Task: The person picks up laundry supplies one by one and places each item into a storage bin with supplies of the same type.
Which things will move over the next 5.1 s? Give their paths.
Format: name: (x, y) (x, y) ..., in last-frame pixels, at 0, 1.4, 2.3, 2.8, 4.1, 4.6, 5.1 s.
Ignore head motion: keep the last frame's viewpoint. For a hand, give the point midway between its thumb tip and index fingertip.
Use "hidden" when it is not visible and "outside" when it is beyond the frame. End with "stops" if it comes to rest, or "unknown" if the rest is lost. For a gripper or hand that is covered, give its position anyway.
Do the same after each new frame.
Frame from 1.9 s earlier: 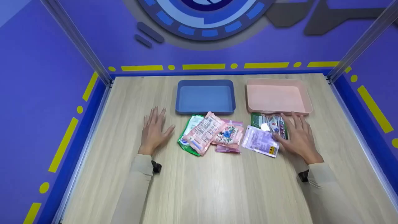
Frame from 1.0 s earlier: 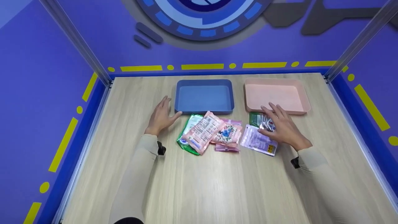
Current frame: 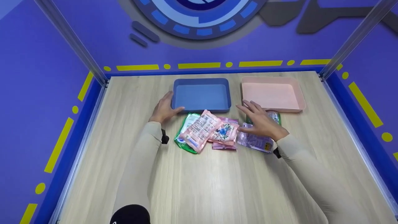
right hand: (239, 120) (223, 122) (209, 127) (205, 131) (203, 133) stops

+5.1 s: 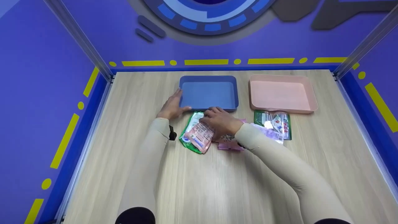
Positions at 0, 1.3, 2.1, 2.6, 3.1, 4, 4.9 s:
pink pouch with white text label: (203, 133) (203, 133) (205, 132) (207, 130) (210, 129) (213, 128) (215, 126)
right hand: (208, 133) (208, 133) (210, 133) (213, 131) (214, 129) (217, 130) (220, 126)

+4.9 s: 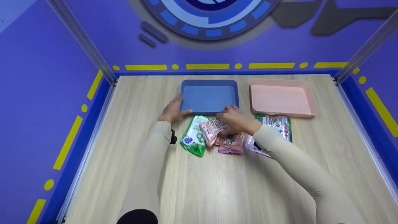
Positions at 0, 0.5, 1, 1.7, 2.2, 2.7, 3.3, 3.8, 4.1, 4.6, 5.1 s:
pink pouch with white text label: (216, 129) (216, 125) (217, 121) (219, 117) (219, 116) (219, 114) (219, 110) (219, 107) (218, 104) (216, 102) (216, 99)
right hand: (220, 129) (221, 125) (222, 122) (223, 119) (223, 117) (223, 116) (223, 112) (222, 109) (222, 107) (220, 104) (219, 102)

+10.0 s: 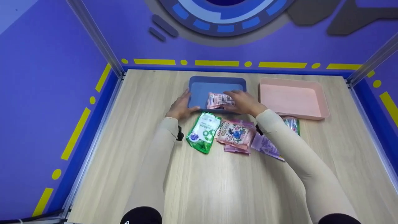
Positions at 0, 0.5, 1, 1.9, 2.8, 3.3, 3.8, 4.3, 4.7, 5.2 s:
right hand: (226, 103) (227, 110) (227, 118) (229, 133) (228, 140) stops

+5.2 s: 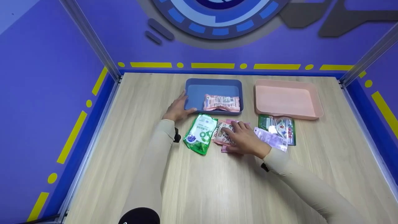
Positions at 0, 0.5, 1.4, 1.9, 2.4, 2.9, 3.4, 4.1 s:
right hand: (225, 141) (224, 141) (226, 142) (229, 141) (232, 141) (236, 140) (238, 139) (240, 137)

